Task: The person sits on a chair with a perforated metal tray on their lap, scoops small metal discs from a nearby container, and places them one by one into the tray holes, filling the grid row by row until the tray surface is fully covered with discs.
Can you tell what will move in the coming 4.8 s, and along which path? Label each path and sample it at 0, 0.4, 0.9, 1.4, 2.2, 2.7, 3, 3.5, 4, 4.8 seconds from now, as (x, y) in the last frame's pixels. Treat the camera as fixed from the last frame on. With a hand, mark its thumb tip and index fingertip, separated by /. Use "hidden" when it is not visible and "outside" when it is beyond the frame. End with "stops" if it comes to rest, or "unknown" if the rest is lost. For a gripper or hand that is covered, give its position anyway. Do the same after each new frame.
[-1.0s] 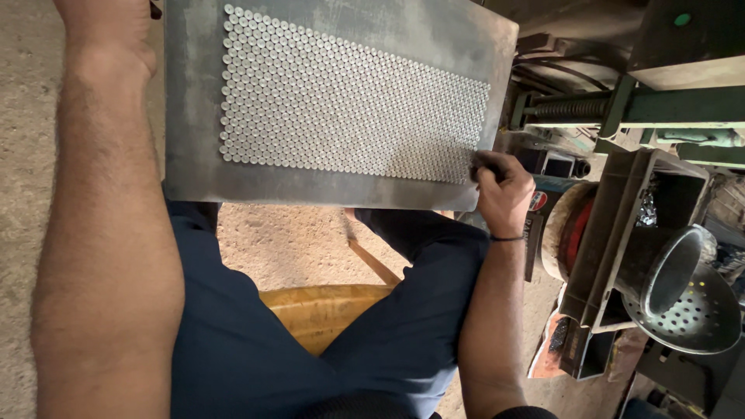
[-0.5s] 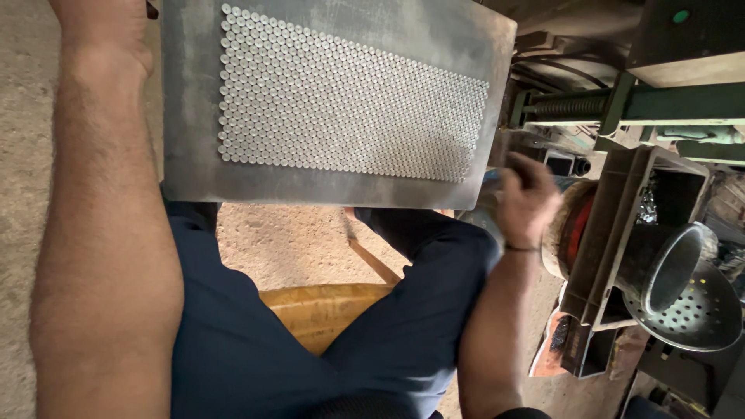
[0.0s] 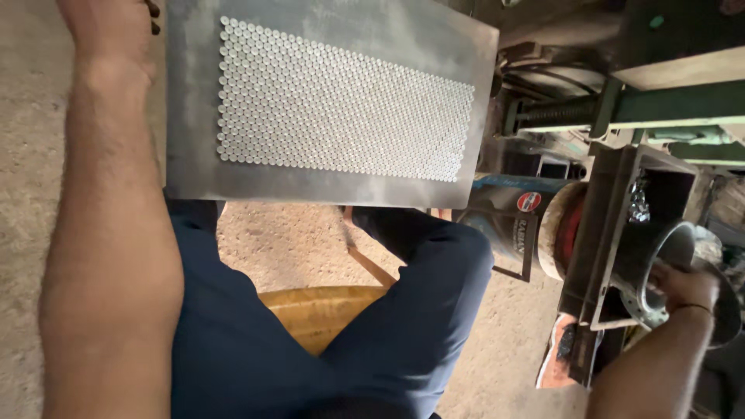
right hand: (656, 257)/(665, 261) (632, 257)/(636, 249) (640, 254)/(643, 263) (570, 201)/(570, 193) (465, 179)/(469, 172) (462, 181)/(466, 172) (455, 187)/(465, 175) (452, 184)/(464, 173) (482, 159)/(490, 136) (488, 105)/(490, 55)

